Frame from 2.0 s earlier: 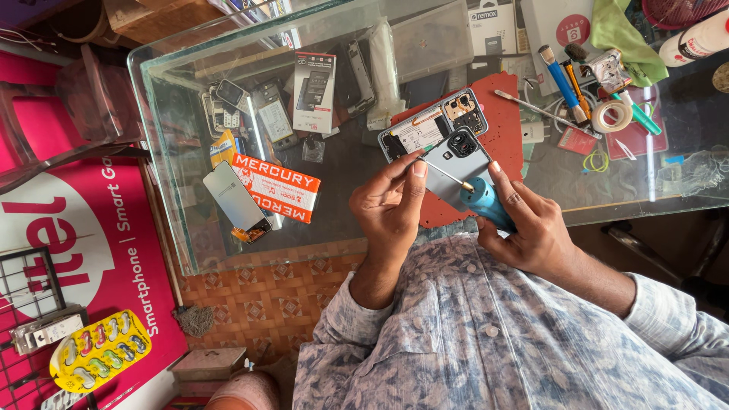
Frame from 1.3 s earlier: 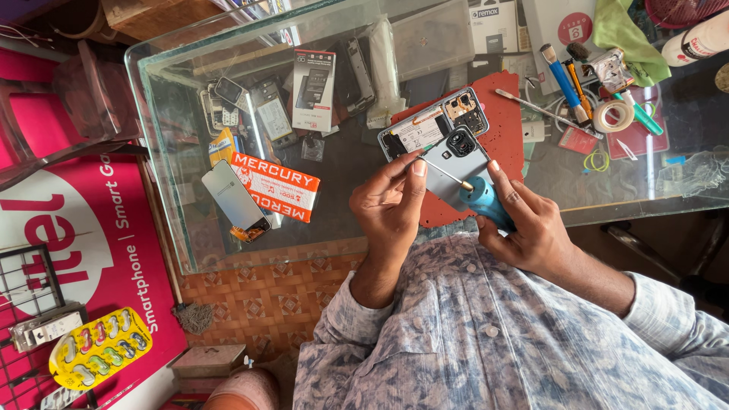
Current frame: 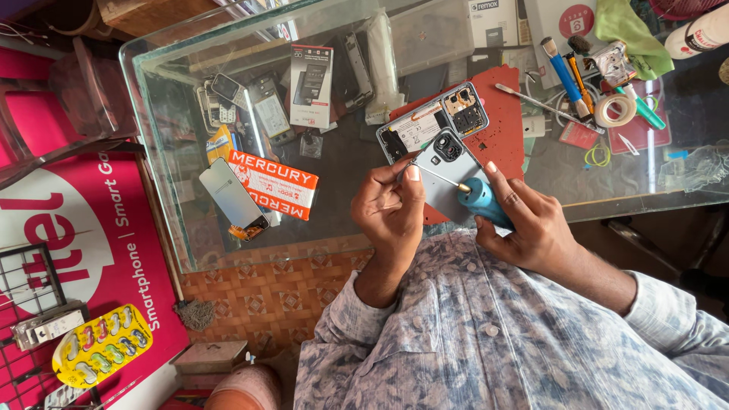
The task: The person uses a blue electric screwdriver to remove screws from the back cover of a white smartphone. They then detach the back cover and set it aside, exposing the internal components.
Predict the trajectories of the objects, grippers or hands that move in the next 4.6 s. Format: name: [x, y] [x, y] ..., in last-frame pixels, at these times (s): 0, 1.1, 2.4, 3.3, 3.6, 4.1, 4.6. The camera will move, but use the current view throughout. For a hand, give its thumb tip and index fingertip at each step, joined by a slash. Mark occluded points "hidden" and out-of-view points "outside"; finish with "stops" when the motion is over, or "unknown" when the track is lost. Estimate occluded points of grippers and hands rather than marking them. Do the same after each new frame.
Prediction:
blue electric screwdriver: [481, 200] [478, 205] [478, 204] [478, 207] [476, 207] [497, 182] [480, 197]
silver-white smartphone back cover: [448, 178] [446, 185] [445, 184] [446, 189] [446, 190] [373, 199] [394, 185]
left hand: [413, 175]/[409, 164] [419, 181]/[412, 182] [415, 181]/[406, 183] [414, 181]/[403, 189] [415, 180]/[403, 192] [343, 160]/[338, 150] [363, 142]/[360, 134]
right hand: [483, 218]/[490, 164] [481, 223]/[487, 168] [484, 220]/[490, 168] [482, 222]/[490, 170] [482, 223]/[490, 170] [491, 195]/[494, 148] [476, 209]/[464, 185]

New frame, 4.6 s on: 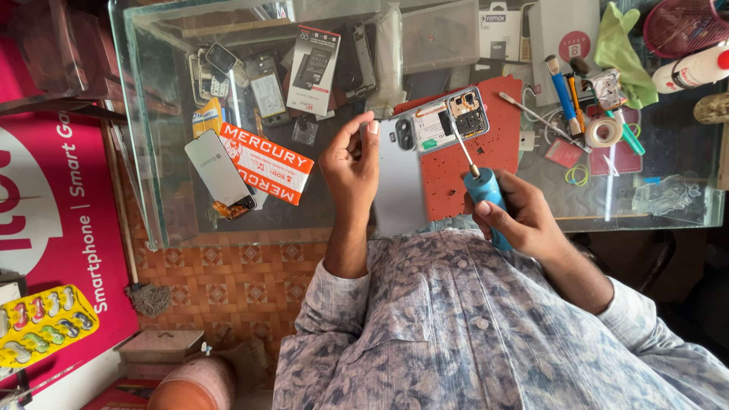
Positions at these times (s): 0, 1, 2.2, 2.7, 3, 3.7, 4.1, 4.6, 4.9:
blue electric screwdriver: [485, 196] hidden [507, 224] [507, 207] [491, 209] [452, 225] [457, 222] [487, 222] [508, 188]
silver-white smartphone back cover: [398, 177] [384, 183] [378, 198] [351, 179] [403, 163] [409, 101] [419, 94] [420, 110] [463, 120]
left hand: [373, 129]/[370, 121] [423, 235]/[413, 230] [395, 189]/[355, 172] [362, 187]/[344, 171] [402, 184]/[390, 152] [364, 142]/[402, 115] [373, 134]/[415, 119] [385, 140]/[403, 124] [408, 158]/[386, 118]
right hand: [481, 207]/[469, 183] [476, 244]/[487, 241] [494, 229]/[495, 213] [495, 220]/[492, 179] [468, 229]/[466, 201] [450, 248]/[447, 192] [456, 246]/[458, 195] [479, 240]/[483, 199] [496, 203]/[505, 164]

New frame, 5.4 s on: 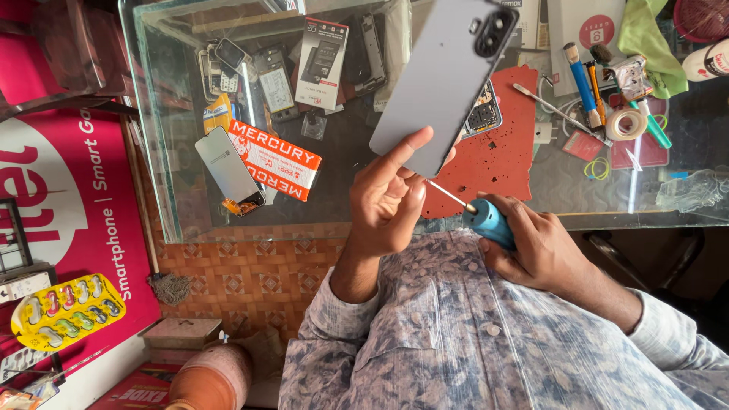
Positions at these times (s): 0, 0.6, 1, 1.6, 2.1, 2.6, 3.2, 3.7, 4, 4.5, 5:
blue electric screwdriver: [489, 221] [486, 221] [486, 218] [485, 218] [487, 215] [486, 216] [486, 218] [487, 219] [485, 222] [489, 219] [581, 147]
silver-white smartphone back cover: [443, 82] [451, 82] [449, 82] [443, 81] [443, 82] [435, 82] [437, 82] [441, 86] [438, 91] [431, 91] [452, 104]
left hand: [418, 180]/[422, 130] [417, 173]/[421, 131] [414, 172]/[419, 131] [415, 171]/[420, 131] [417, 170]/[418, 128] [419, 170]/[417, 126] [421, 174]/[419, 130] [423, 176]/[422, 139] [420, 174]/[422, 140] [416, 173]/[415, 138] [427, 186]/[370, 125]
right hand: [485, 246]/[487, 196] [484, 241]/[489, 193] [483, 239]/[492, 194] [484, 239]/[492, 194] [483, 237]/[491, 191] [484, 237]/[492, 193] [484, 237]/[495, 194] [487, 238]/[492, 195] [485, 239]/[490, 197] [490, 237]/[493, 198] [562, 158]/[599, 125]

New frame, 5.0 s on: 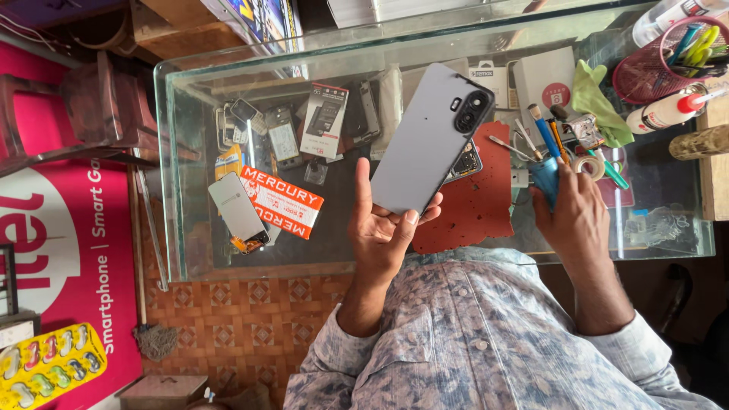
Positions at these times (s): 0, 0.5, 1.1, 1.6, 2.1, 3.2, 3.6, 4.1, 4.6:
silver-white smartphone back cover: [432, 140] [452, 140] [482, 148] [481, 147] [476, 152] [479, 155] stops
left hand: [412, 210]/[362, 158] [428, 209]/[386, 156] [464, 219]/[432, 172] [466, 220]/[434, 172] [467, 219]/[434, 172] [471, 224]/[439, 177] [472, 223]/[438, 177] [471, 226]/[444, 181] [469, 224]/[436, 178]
right hand: [534, 190]/[562, 161] [507, 211]/[507, 196] [476, 217]/[481, 225] [479, 220]/[480, 222] [476, 217]/[487, 220] [481, 224]/[484, 223] [481, 220]/[488, 226] [480, 221]/[490, 227] [482, 219]/[484, 220]

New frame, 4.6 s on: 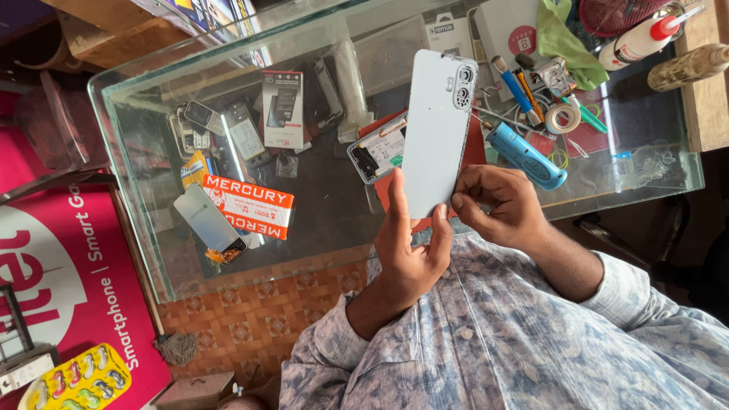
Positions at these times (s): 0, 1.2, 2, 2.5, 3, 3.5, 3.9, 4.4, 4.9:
silver-white smartphone back cover: [437, 136] [439, 132] [441, 135] [443, 137] [446, 135] [440, 135] [445, 141] [408, 183] [414, 187]
left hand: [441, 209]/[396, 167] [440, 209]/[396, 166] [442, 209]/[397, 168] [448, 212]/[400, 171] [447, 210]/[406, 173] [445, 210]/[399, 174] [448, 213]/[408, 175] [423, 207]/[411, 184] [429, 213]/[416, 198]
right hand: [458, 198]/[460, 198] [461, 198]/[465, 206] [461, 198]/[464, 201] [465, 190]/[472, 201] [465, 191]/[470, 192] [470, 191]/[470, 199] [466, 189]/[473, 195] [452, 213]/[453, 214] [454, 219]/[455, 217]

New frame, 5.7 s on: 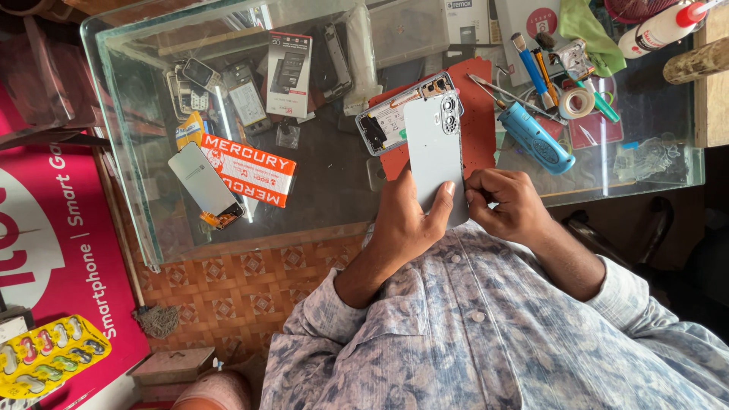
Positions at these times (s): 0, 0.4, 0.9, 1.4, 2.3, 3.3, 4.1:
left hand: [449, 185]/[440, 165] [449, 182]/[440, 166] [455, 179]/[446, 162] [456, 176]/[446, 166] [459, 177]/[454, 167] [464, 177]/[463, 179] [461, 177]/[460, 173]
right hand: [472, 195]/[475, 196] [474, 193]/[471, 193] [478, 186]/[477, 193] [478, 176]/[480, 188] [481, 175]/[480, 194] [485, 172]/[486, 178] [494, 172]/[483, 178]

